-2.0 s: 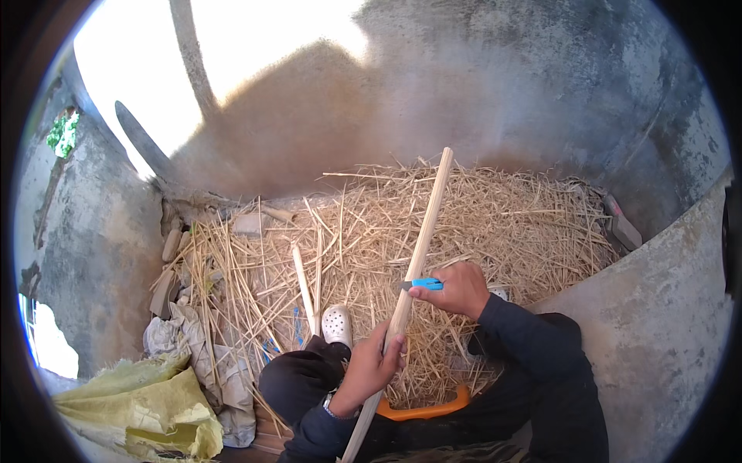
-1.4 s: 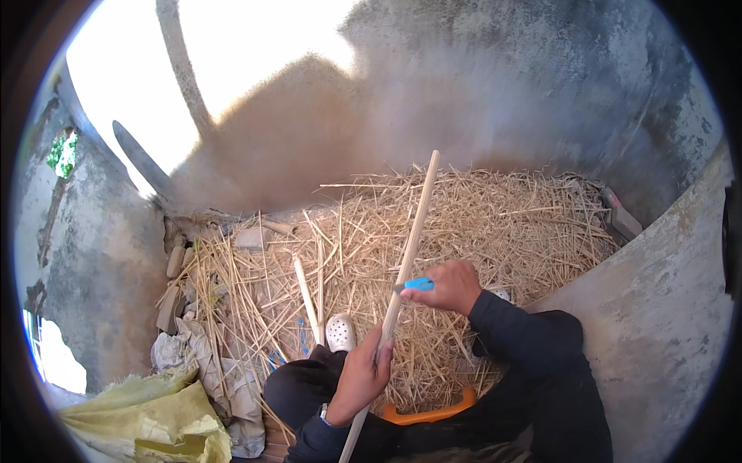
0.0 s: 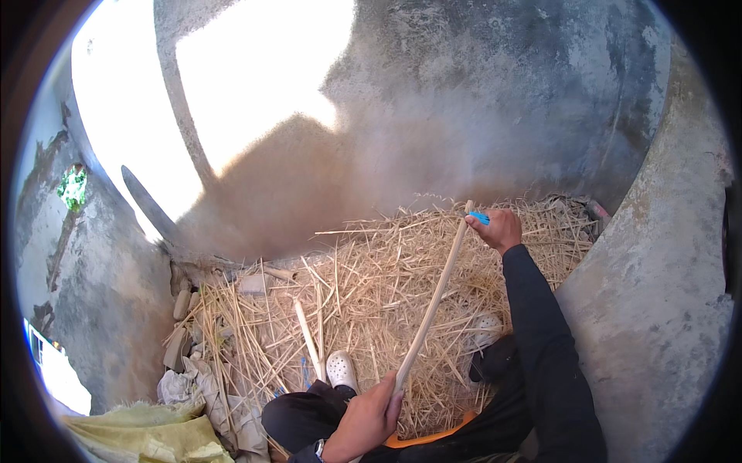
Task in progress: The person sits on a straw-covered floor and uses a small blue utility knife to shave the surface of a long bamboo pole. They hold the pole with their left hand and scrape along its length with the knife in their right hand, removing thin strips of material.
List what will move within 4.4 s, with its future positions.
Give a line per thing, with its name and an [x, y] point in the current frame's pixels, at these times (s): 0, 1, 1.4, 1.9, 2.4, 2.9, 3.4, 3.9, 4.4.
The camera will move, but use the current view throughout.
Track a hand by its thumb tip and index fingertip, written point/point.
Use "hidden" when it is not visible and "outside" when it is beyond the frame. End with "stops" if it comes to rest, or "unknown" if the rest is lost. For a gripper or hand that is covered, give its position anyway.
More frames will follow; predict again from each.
long bamboo strip: [424, 326] [403, 294] [403, 301] [406, 302] [421, 304] [430, 315] [392, 305] [394, 309] [401, 312]
small blue utility knife: [479, 218] [422, 295] [422, 290] [433, 274] [466, 234] [493, 216] [469, 223] [424, 274] [442, 249]
left hand: [403, 398]/[395, 375] [398, 322]/[409, 326] [401, 332]/[398, 339] [404, 336]/[399, 339] [409, 360]/[402, 364] [408, 378]/[402, 382] [386, 345]/[392, 344] [390, 348]/[390, 340] [392, 357]/[391, 355]
right hand: [464, 219]/[489, 228] [412, 304]/[441, 299] [409, 298]/[438, 294] [418, 284]/[447, 276] [451, 237]/[479, 246] [477, 216]/[498, 228] [451, 218]/[472, 241] [406, 288]/[439, 289] [426, 254]/[454, 265]

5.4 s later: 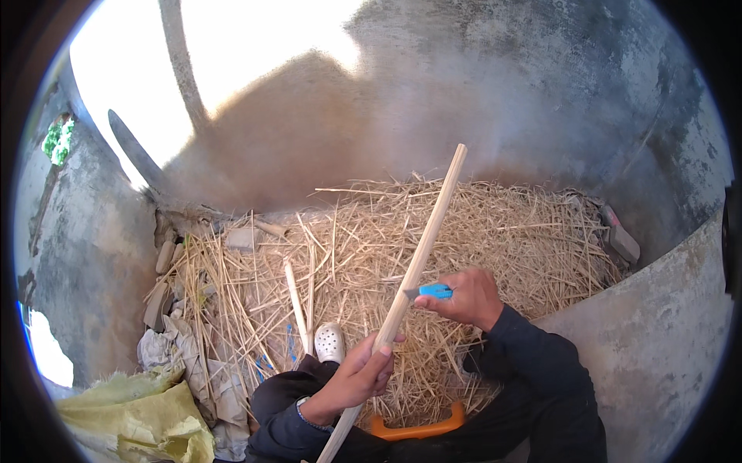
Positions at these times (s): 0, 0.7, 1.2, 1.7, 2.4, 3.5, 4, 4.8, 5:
long bamboo strip: [403, 297] [408, 300] [405, 303] [412, 305] [435, 308] [414, 293] [420, 300] [441, 310] [461, 318]
small blue utility knife: [432, 291] [430, 293] [437, 275] [441, 277] [503, 210] [442, 273] [460, 247] [507, 202] [494, 223]
left hand: [388, 346]/[404, 340] [397, 354]/[402, 343] [392, 360]/[389, 346] [394, 367]/[388, 360] [402, 384]/[398, 374] [405, 352]/[415, 344] [411, 361]/[415, 346] [409, 386]/[417, 377] [415, 401]/[422, 388]
right hand: [418, 299]/[450, 297] [414, 302]/[442, 295] [419, 289]/[452, 285] [425, 285]/[454, 288] [488, 210]/[512, 225] [425, 286]/[446, 283] [441, 256]/[471, 257] [495, 199]/[513, 214] [529, 188]/[538, 214]

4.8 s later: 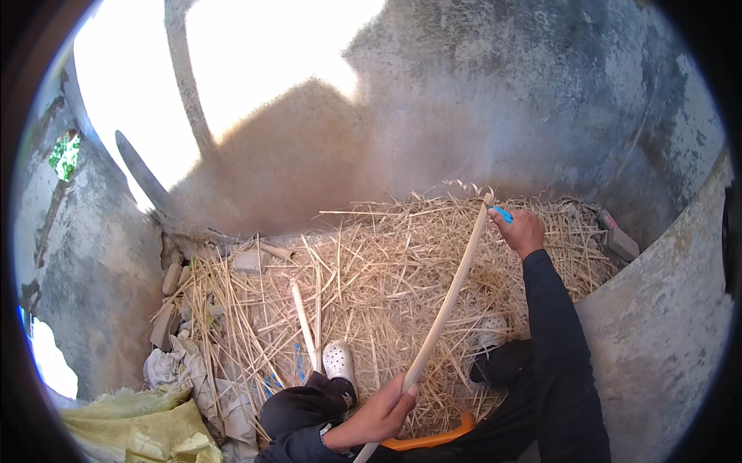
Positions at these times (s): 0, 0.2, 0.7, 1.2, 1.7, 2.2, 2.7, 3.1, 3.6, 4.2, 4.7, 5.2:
long bamboo strip: [443, 317] [462, 323] [426, 302] [426, 303] [456, 314] [416, 313] [419, 304] [423, 307] [450, 313] [402, 302] [422, 314] [432, 310]
small blue utility knife: [502, 213] [490, 234] [442, 304] [450, 286] [526, 213] [453, 287] [445, 291] [451, 286] [506, 216] [429, 318] [458, 253] [482, 233]
left hand: [417, 390]/[423, 382] [422, 403]/[429, 392] [411, 362]/[419, 354] [412, 371]/[412, 357] [421, 393]/[423, 386] [399, 364]/[414, 373] [404, 369]/[415, 376] [409, 380]/[405, 389] [420, 400]/[412, 402] [392, 360]/[401, 368] [410, 377]/[408, 381] [411, 383]/[402, 382]
right hand: [490, 211]/[509, 224] [522, 198]/[533, 223] [427, 316]/[456, 308] [434, 300]/[465, 290] [510, 204]/[526, 230] [439, 297]/[469, 298] [430, 302]/[459, 298] [434, 296]/[462, 292] [491, 215]/[510, 232] [420, 326]/[453, 316] [437, 271]/[465, 280] [454, 251]/[479, 266]

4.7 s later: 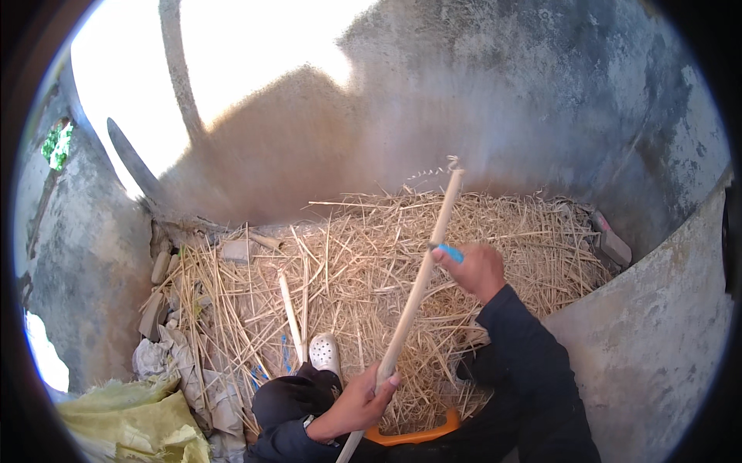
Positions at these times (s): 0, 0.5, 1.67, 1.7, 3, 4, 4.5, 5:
long bamboo strip: [409, 313] [420, 309] [405, 313] [404, 314] [399, 302] [430, 313] [392, 297] [398, 314]
small blue utility knife: [449, 251] [474, 231] [431, 287] [433, 282] [446, 257] [495, 216] [479, 237] [436, 269]
left hand: [395, 377]/[393, 380] [396, 383]/[387, 381] [379, 389]/[369, 381] [378, 389]/[368, 381] [384, 368]/[388, 374] [395, 405]/[393, 401] [370, 372]/[379, 383] [382, 365]/[398, 382]
right hand: [426, 269]/[455, 279] [445, 249]/[469, 265] [415, 297]/[449, 293] [418, 292]/[451, 288] [425, 274]/[456, 281] [492, 205]/[507, 227] [470, 235]/[485, 257] [411, 296]/[439, 296]

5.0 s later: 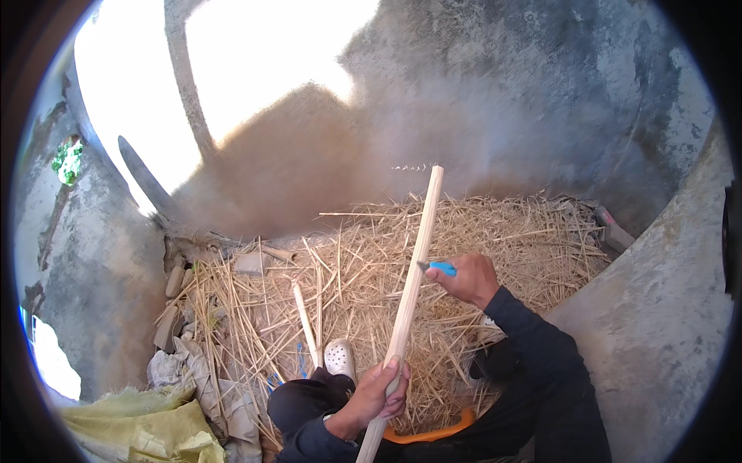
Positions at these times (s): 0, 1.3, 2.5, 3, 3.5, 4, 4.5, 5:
long bamboo strip: [406, 310] [415, 315] [402, 318] [409, 315] [445, 314] [454, 314] [435, 322] [420, 327]
small blue utility knife: [441, 267] [434, 308] [471, 244] [424, 327] [474, 233] [473, 242] [472, 253] [441, 291]
left hand: [393, 360]/[409, 376] [398, 377]/[419, 392] [390, 377]/[410, 388] [394, 382]/[412, 393] [426, 386]/[436, 400] [423, 410]/[437, 415] [412, 387]/[430, 397] [407, 388]/[426, 399]
right hand: [418, 294]/[445, 294] [424, 312]/[452, 299] [458, 244]/[479, 262] [413, 339]/[442, 321] [463, 232]/[486, 242] [511, 194]/[508, 225] [450, 275]/[473, 280] [441, 296]/[459, 294]

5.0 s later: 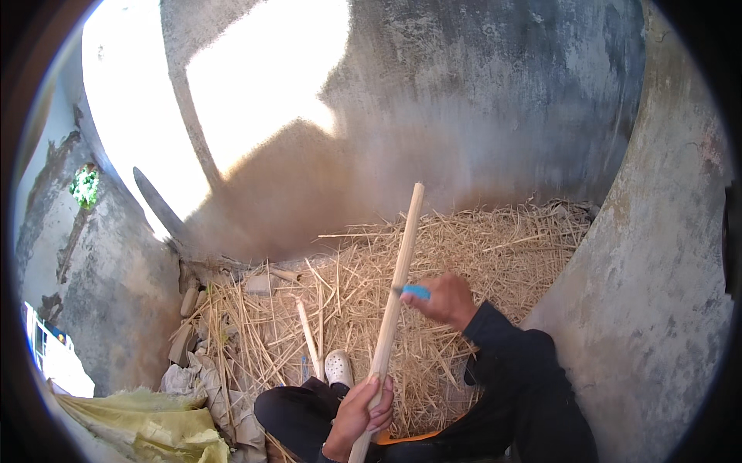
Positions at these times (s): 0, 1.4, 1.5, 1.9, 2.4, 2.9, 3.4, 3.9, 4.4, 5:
long bamboo strip: [390, 321] [425, 317] [425, 320] [419, 329] [418, 317] [384, 327] [384, 332] [387, 339] [442, 324] [383, 318]
small blue utility knife: [414, 292] [472, 216] [472, 219] [470, 228] [447, 262] [410, 314] [412, 292] [426, 267] [419, 271] [409, 276]
left hand: [378, 374]/[395, 385] [403, 376]/[418, 389] [402, 377]/[418, 389] [398, 375]/[412, 386] [388, 378]/[406, 388] [366, 371]/[393, 371] [371, 384]/[391, 378] [383, 390]/[395, 383] [415, 399]/[430, 390] [368, 371]/[389, 357]
right hand: [410, 294]/[435, 296] [460, 215]/[482, 229] [461, 219]/[483, 231] [459, 226]/[483, 240] [488, 210]/[498, 234] [399, 322]/[428, 314] [397, 300]/[426, 300] [406, 273]/[433, 285] [482, 205]/[488, 233] [398, 286]/[425, 290]

